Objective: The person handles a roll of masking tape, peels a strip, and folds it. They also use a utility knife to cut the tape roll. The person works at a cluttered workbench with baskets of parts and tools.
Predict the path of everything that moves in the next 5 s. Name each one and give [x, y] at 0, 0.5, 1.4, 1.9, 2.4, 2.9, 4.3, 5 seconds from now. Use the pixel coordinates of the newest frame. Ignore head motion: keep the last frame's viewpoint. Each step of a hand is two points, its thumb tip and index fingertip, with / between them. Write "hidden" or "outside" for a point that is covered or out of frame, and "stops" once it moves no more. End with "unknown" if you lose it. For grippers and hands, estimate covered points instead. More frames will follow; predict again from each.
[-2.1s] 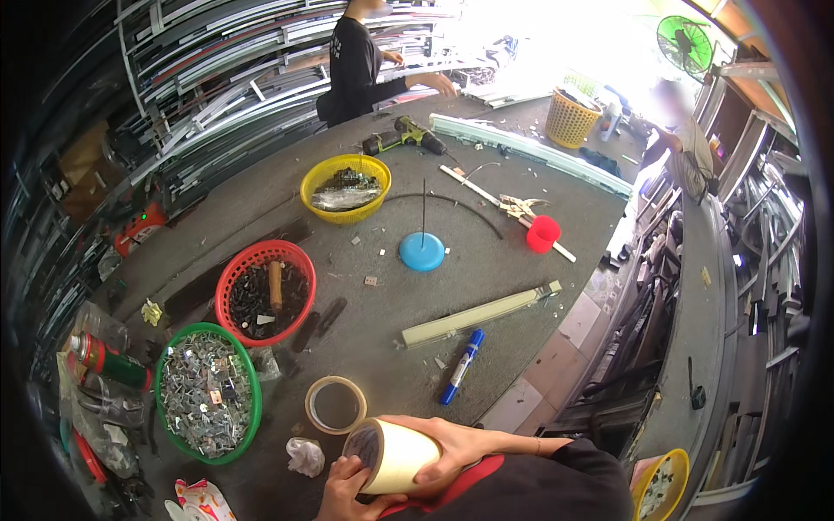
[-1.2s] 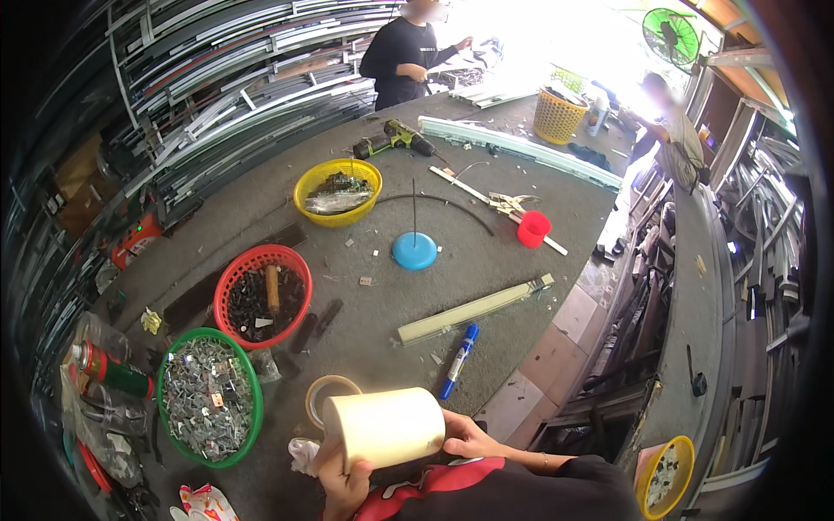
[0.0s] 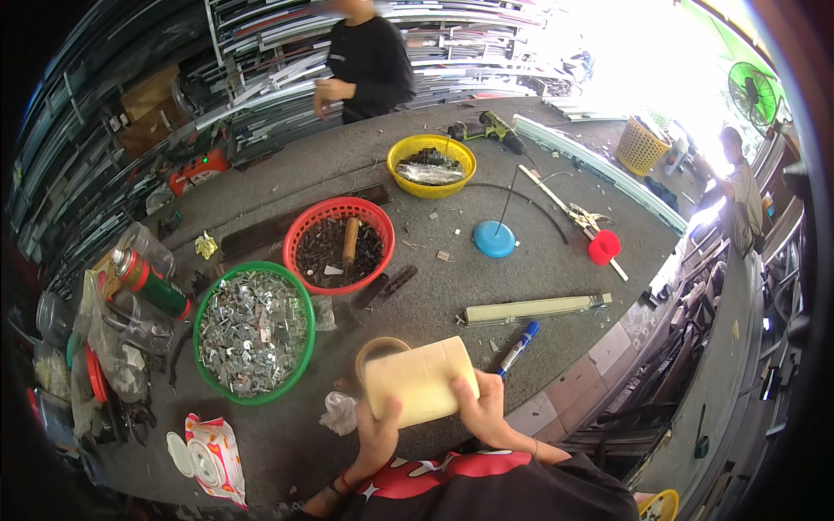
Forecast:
wide cream masking tape roll: [420, 383] [418, 384] [426, 336] [415, 341] [439, 346] [404, 338] [429, 340] [437, 345]
left hand: [396, 395]/[399, 384] [400, 400]/[405, 383] [405, 389]/[415, 373] [422, 383]/[392, 344] [428, 381]/[393, 352] [403, 372]/[385, 334] [392, 352]/[388, 331] [398, 356]/[398, 318]
right hand: [447, 377]/[444, 382] [455, 366]/[456, 386] [476, 289]/[478, 323] [427, 378]/[422, 360] [447, 376]/[447, 364] [446, 318]/[429, 321] [442, 353]/[431, 356] [446, 364]/[438, 364]

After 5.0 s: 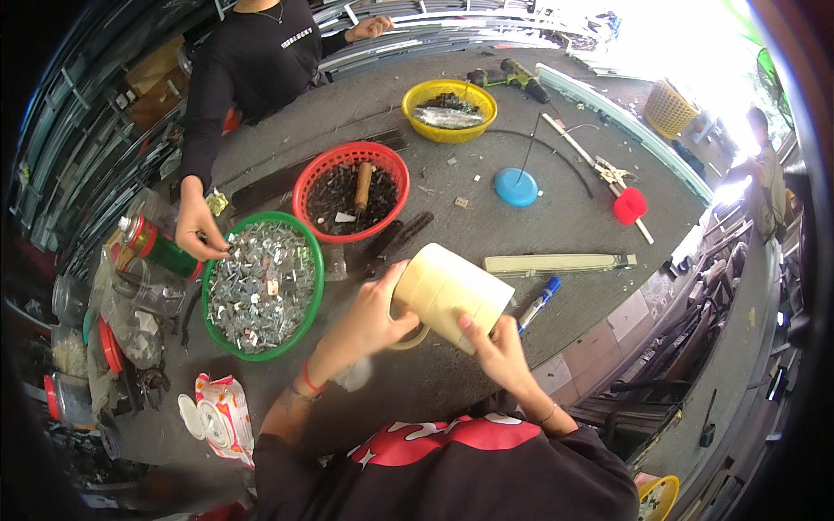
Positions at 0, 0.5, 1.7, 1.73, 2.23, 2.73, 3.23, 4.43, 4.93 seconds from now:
wide cream masking tape roll: [452, 297] [459, 290] [459, 296] [464, 298] [472, 306] [468, 306] [445, 263] [458, 266] [459, 268]
wooden-handled awl: [362, 186] [362, 186] [362, 186] [362, 186] [369, 188] [429, 221] [522, 276] [530, 288] [530, 291]
left hand: [410, 307]/[412, 267] [415, 290]/[419, 279] [466, 336]/[457, 313] [469, 342]/[460, 320] [465, 351]/[454, 333] [463, 352]/[455, 320] [436, 267]/[416, 262] [455, 284]/[435, 265] [458, 289]/[439, 267]
right hand: [461, 317]/[453, 318] [478, 297]/[463, 294] [508, 366]/[493, 344] [495, 337]/[480, 316] [372, 193]/[362, 190] [378, 169]/[369, 167] [514, 284]/[511, 247] [523, 303]/[513, 272] [525, 306]/[510, 281]

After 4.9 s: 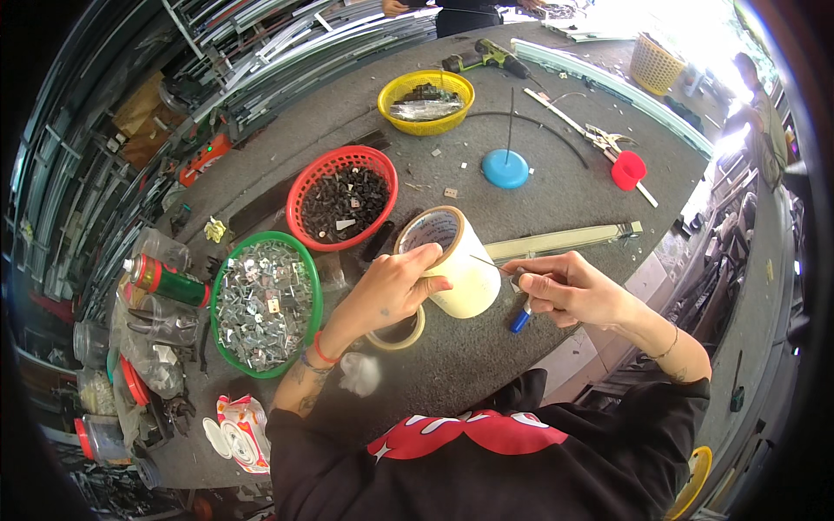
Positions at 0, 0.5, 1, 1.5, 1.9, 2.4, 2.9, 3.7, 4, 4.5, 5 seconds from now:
wide cream masking tape roll: [450, 262] [451, 263] [448, 258] [450, 259] [454, 263] [456, 261] [451, 249] [440, 235] [437, 233] [457, 254] [437, 259]
wooden-handled awl: [524, 277] [529, 284] [526, 269] [516, 276] [530, 283] [544, 282] [526, 290] [541, 294] [541, 287] [550, 241] [389, 176]
left hand: [451, 284]/[430, 264] [452, 287]/[433, 268] [441, 272]/[425, 258] [445, 286]/[426, 263] [452, 297]/[433, 280] [468, 300]/[446, 285] [455, 272]/[435, 263] [417, 228]/[408, 242] [413, 227]/[408, 245] [462, 304]/[440, 282] [451, 312]/[438, 291]
right hand: [520, 293]/[504, 269] [519, 294]/[506, 264] [519, 287]/[513, 242] [520, 287]/[520, 251] [528, 292]/[526, 293] [545, 289]/[537, 301] [533, 270]/[510, 302] [538, 296]/[533, 288] [529, 289]/[529, 269] [538, 246]/[540, 215] [389, 190]/[376, 159]

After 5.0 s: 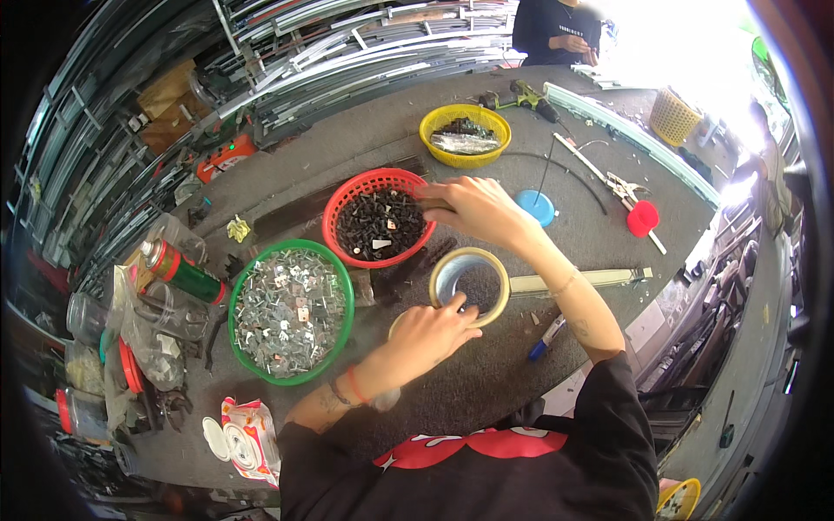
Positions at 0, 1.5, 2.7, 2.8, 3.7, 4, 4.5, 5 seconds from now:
wide cream masking tape roll: [469, 287] [488, 289] [557, 427] [560, 448] [513, 498] [517, 499] [508, 490] [509, 500]
wooden-handled awl: [431, 203] [392, 224] stops
left hand: [477, 338]/[467, 317] [486, 334]/[474, 316] [529, 445]/[562, 359] [543, 458]/[572, 382] [540, 474]/[544, 469] [522, 476]/[517, 479] [525, 498]/[538, 456] [518, 507]/[545, 494]
right hand: [434, 216]/[424, 186] [526, 405]/[535, 396] [609, 407]/[586, 423] [598, 437]/[585, 443] [551, 483]/[543, 479] [545, 507]/[546, 505] [535, 472]/[531, 469] [531, 494]/[527, 486]

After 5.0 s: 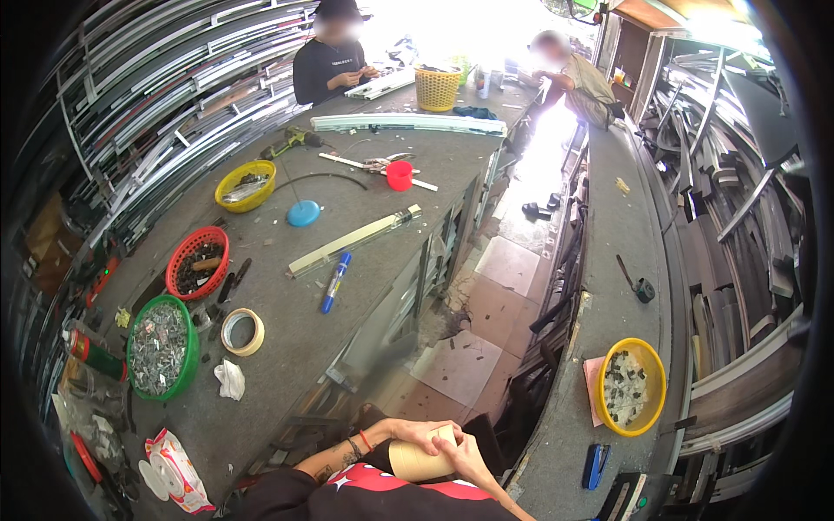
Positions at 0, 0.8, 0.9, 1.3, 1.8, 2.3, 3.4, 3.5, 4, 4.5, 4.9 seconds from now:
wide cream masking tape roll: [422, 455] [421, 445] [420, 444] [424, 449] [418, 453] [425, 445] [469, 291] [473, 280] [480, 248] [486, 242] [494, 248]
left hand: [433, 457]/[462, 436] [433, 426]/[433, 419] [430, 428]/[430, 414] [436, 426]/[428, 425] [430, 448]/[416, 440] [433, 434]/[424, 428] [476, 305]/[462, 288] [480, 293]/[466, 275] [490, 248]/[476, 248] [492, 238]/[470, 246] [504, 247]/[485, 249]
right hand: [434, 438]/[432, 436] [450, 421]/[446, 429] [448, 416]/[443, 428] [447, 396]/[446, 419] [418, 402]/[419, 418] [418, 419]/[411, 405] [471, 297]/[464, 269] [475, 285]/[469, 258] [484, 249]/[473, 231] [499, 244]/[474, 248] [508, 250]/[484, 261]

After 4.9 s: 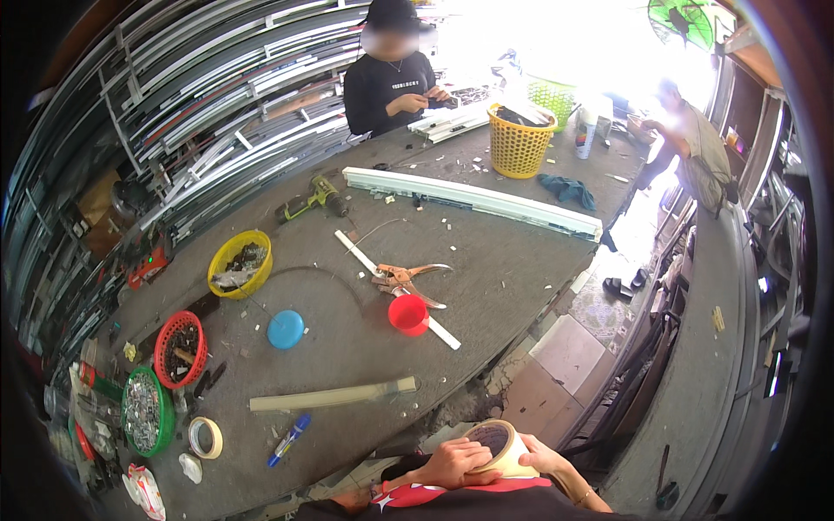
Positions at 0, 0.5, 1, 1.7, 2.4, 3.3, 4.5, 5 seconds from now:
wide cream masking tape roll: [499, 451] [492, 426] [584, 371] [605, 360] [558, 409] [621, 448] [618, 414] [573, 420]
left hand: [501, 472]/[477, 463] [464, 408]/[450, 425] [434, 385]/[442, 380] [425, 397]/[441, 410] [529, 428]/[531, 406] [615, 447]/[607, 430] [608, 449]/[621, 432] [548, 445]/[556, 436]
right hand: [515, 459]/[494, 437] [547, 440]/[527, 434] [609, 400]/[597, 379] [606, 379]/[593, 354] [542, 437]/[548, 420] [595, 460]/[601, 454] [655, 413]/[626, 420] [613, 398]/[591, 405]

